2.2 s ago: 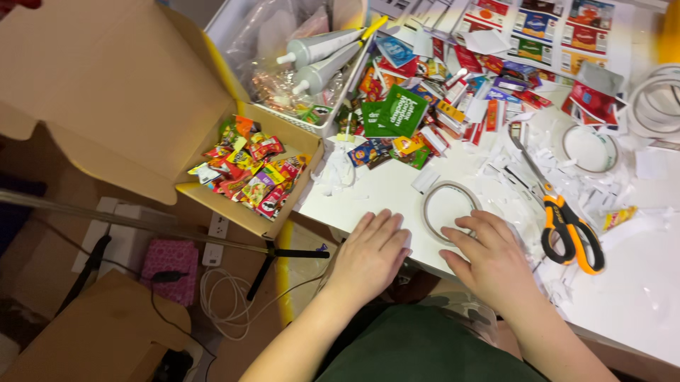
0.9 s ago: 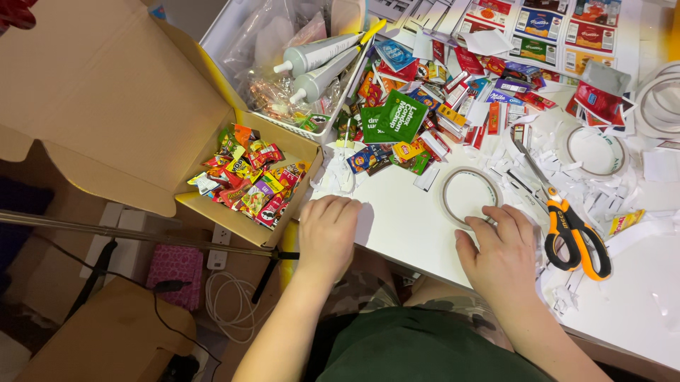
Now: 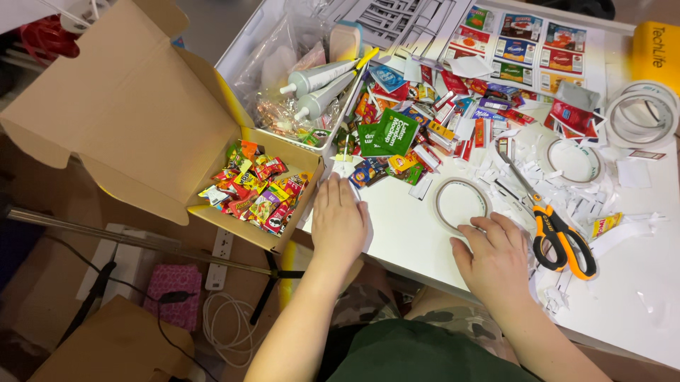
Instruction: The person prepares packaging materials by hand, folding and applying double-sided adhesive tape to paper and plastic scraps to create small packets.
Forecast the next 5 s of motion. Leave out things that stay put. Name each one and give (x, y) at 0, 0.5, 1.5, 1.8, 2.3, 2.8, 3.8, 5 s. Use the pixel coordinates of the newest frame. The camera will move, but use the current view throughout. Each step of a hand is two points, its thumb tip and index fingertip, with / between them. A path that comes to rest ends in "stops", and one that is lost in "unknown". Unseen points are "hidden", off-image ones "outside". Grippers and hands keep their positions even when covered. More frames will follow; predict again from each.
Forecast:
bunch of white paper scraps: (348, 184) (377, 214) (366, 211) (368, 200) (379, 205) (379, 210) (346, 212) (375, 204)
left hand: (362, 205)/(343, 182) (374, 222)/(374, 212) (375, 222)/(349, 193) (373, 212)/(351, 176) (390, 212)/(362, 177) (380, 195)/(354, 171) (305, 193)/(330, 172) (363, 189)/(388, 178)
right hand: (457, 238)/(463, 227) (401, 219)/(396, 207) (382, 208)/(366, 198) (380, 183)/(367, 177) (391, 189)/(380, 187) (390, 198)/(381, 191) (343, 232)/(343, 180) (377, 202)/(378, 203)

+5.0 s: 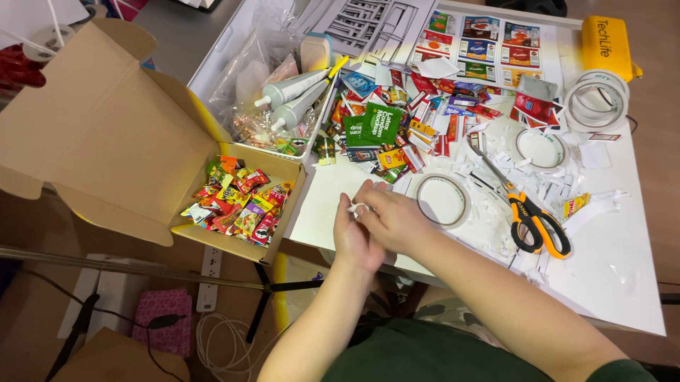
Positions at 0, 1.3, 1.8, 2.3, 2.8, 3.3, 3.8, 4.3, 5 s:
bunch of white paper scraps: (358, 209) (371, 211) (380, 210) (363, 195) (345, 216) (331, 218) (327, 215) (339, 220) (361, 216)
left hand: (344, 195)/(369, 182) (351, 185)/(373, 183) (364, 190)/(374, 191) (372, 184)/(374, 183) (323, 193)/(334, 191) (318, 200)/(317, 186) (315, 197)/(311, 193) (324, 202)/(332, 194) (351, 201)/(351, 185)
right hand: (358, 207)/(360, 208) (384, 195)/(355, 191) (399, 190)/(362, 161) (378, 177)/(375, 149) (402, 172)/(394, 165) (351, 241)/(367, 200) (371, 242)/(364, 229) (395, 269)/(382, 260) (429, 234)/(421, 234)

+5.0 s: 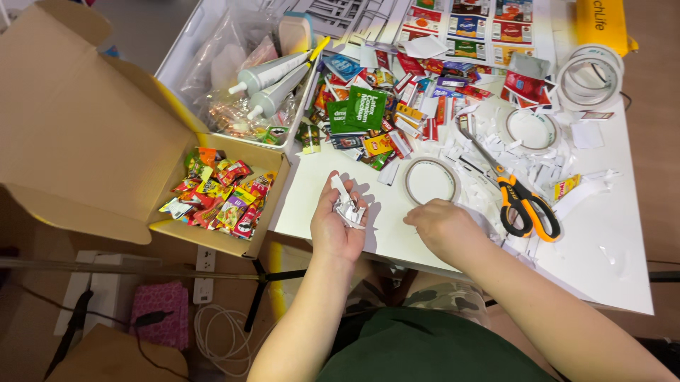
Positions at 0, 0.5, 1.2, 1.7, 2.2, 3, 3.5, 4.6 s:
bunch of white paper scraps: (347, 206) (436, 178) (526, 146) hidden hidden hidden hidden hidden
metal tweezers: hidden hidden hidden hidden (484, 167) (482, 173) (525, 155) (497, 161)
left hand: (337, 191)/(337, 174) (417, 161)/(428, 157) (496, 108)/(517, 102) (466, 102)/(500, 85) (431, 137)/(429, 127) (432, 223)/(431, 208) stops
right hand: (417, 222)/(409, 222) (453, 167)/(450, 166) (550, 119)/(539, 115) (513, 151)/(511, 144) (548, 147)/(550, 135) (492, 192)/(498, 183) (530, 155)/(536, 155) (490, 177)/(493, 157)

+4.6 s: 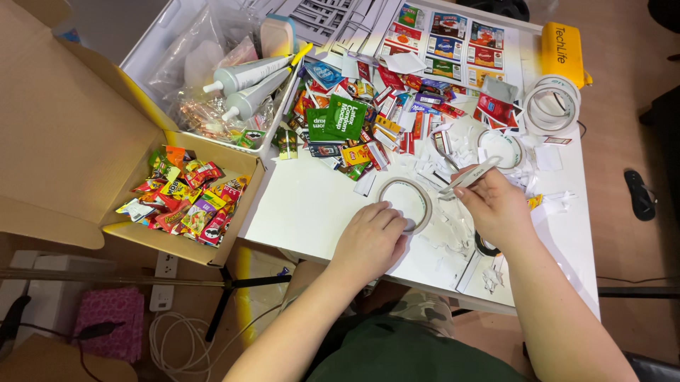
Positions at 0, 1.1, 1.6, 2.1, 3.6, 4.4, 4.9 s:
metal tweezers: (470, 177) (434, 175) (441, 188) stops
thin black strip: hidden hidden hidden hidden (459, 175) (411, 205) (407, 221)
thin black strip: hidden hidden hidden hidden (458, 182) (420, 212) (420, 222)
left hand: (405, 236)/(404, 224) (409, 237)/(406, 226) (410, 233)/(406, 231) (405, 238)/(409, 223) (405, 231)/(408, 221) (419, 214)/(412, 197) (405, 214)/(406, 201)
right hand: (463, 192)/(466, 173) (437, 194)/(443, 176) (441, 180)/(439, 163) (508, 190)/(488, 187) (461, 185)/(464, 162) (420, 219)/(419, 212) (422, 215)/(419, 212)

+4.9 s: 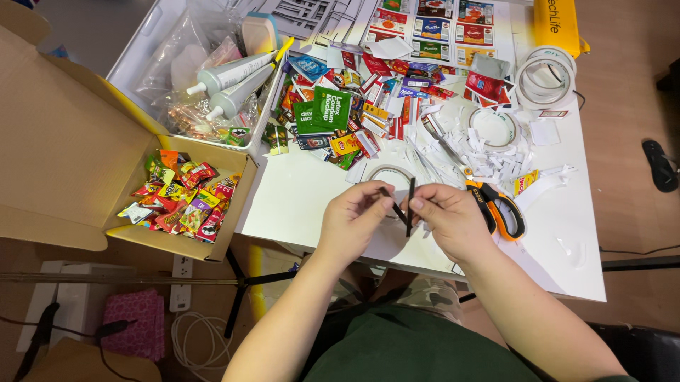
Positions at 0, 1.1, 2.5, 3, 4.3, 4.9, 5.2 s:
thin black strip: (395, 206) (367, 205) (265, 194) stops
thin black strip: (410, 207) (374, 214) (277, 194) (277, 194) (270, 186) (263, 198) (263, 198)
white paper strip: hidden hidden (458, 149) (455, 143) (447, 115) (463, 156) (463, 156)
left hand: (392, 199)/(392, 187) (332, 189)/(349, 195) (329, 190)/(327, 183) (348, 197)/(348, 189) (264, 212)/(263, 203) (304, 214)/(305, 207) (323, 210)/(326, 204)
right hand: (411, 199)/(409, 197) (377, 213)/(376, 207) (467, 157)/(469, 149) (449, 160)/(454, 152) (450, 158)/(445, 157) (492, 228)/(484, 223) (468, 259)/(469, 265)

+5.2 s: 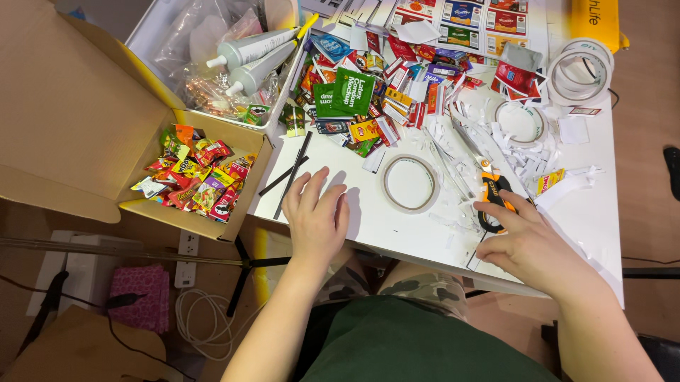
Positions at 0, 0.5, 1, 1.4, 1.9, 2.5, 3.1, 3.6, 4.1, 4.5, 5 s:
orange and black scissors: (490, 175) (492, 173) (504, 166) (505, 170) (503, 183) stops
long black and white taped strip: (477, 250) (475, 247) (556, 193) (610, 205) (618, 186) (537, 176) (456, 165) (417, 193) (412, 194) (422, 197) (486, 167)
left hand: (340, 196)/(343, 190) (345, 193)/(346, 184) (344, 194)/(344, 186) (345, 194)/(346, 188) (345, 194)/(346, 186) (349, 194)/(350, 186) (394, 202)/(390, 184) (391, 194)/(395, 187) (409, 200)/(414, 201) (412, 203)/(418, 201) (391, 214)/(396, 207)
right hand: (484, 256)/(485, 263) (480, 245)/(474, 245) (578, 192)/(574, 187) (677, 200)/(654, 196) outside/(668, 174) (546, 170)/(575, 162) (468, 172)/(465, 164) (403, 198)/(405, 186) (414, 196)/(413, 197) (434, 181)/(427, 189) (583, 121)/(581, 128)

